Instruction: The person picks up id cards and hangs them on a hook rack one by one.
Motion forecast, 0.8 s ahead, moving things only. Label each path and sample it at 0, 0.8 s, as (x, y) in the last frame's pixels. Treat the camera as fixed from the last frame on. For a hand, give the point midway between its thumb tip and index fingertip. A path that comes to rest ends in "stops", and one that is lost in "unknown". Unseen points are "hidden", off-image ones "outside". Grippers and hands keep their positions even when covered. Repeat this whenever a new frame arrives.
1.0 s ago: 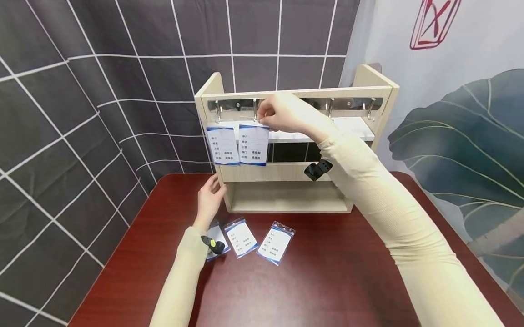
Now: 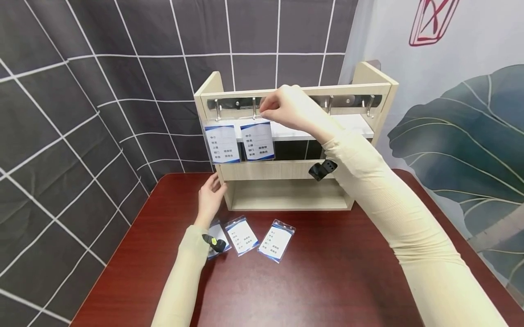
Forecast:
right hand: (265, 111) (280, 96)

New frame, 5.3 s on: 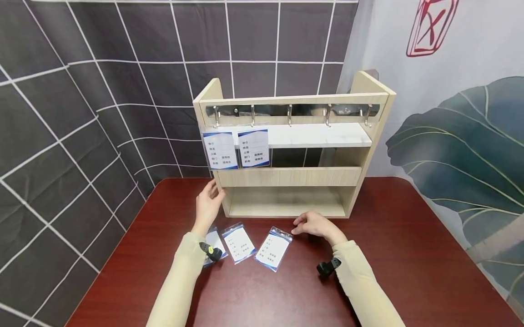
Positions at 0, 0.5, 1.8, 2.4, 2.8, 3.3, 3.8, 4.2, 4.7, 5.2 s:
blue and white ID card: (273, 249) (273, 249) (283, 259) (284, 260) (285, 260) (288, 259) (295, 254) (293, 241) (291, 209) (293, 180)
right hand: (297, 230) (291, 234) (295, 244) (296, 246) (297, 245) (300, 244) (301, 236) (297, 224) (297, 191) (302, 160)

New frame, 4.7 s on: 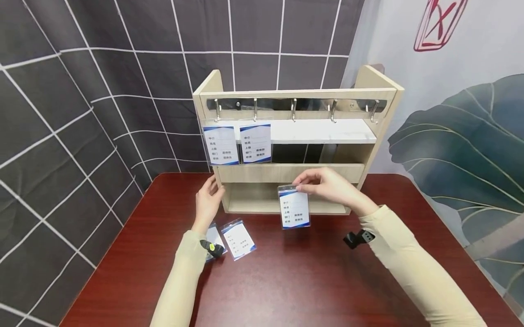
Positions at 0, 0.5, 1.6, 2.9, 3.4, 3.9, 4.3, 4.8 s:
blue and white ID card: (294, 207) (297, 178) (302, 153) (291, 145) stops
right hand: (299, 188) (306, 157) (312, 128) (301, 119) stops

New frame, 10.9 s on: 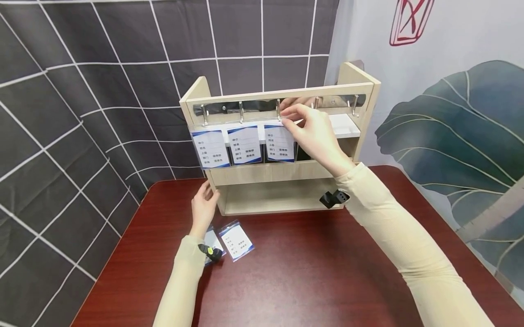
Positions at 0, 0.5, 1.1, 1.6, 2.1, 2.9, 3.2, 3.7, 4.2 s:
right hand: (287, 116) (299, 118) (310, 125) (305, 140) (302, 152) (289, 179) (281, 189) (271, 205) (256, 216)

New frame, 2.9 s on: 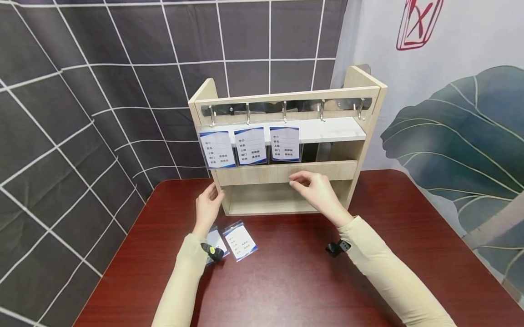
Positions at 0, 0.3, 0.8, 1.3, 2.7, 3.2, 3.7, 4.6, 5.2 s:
blue and white ID card: (240, 241) (240, 241) (240, 241) (240, 241) (240, 241) (240, 242) (251, 246) (262, 250) (272, 251)
right hand: (294, 181) (286, 191) (275, 206) (260, 217) (241, 227) (242, 232) (253, 235) (270, 237) (276, 234)

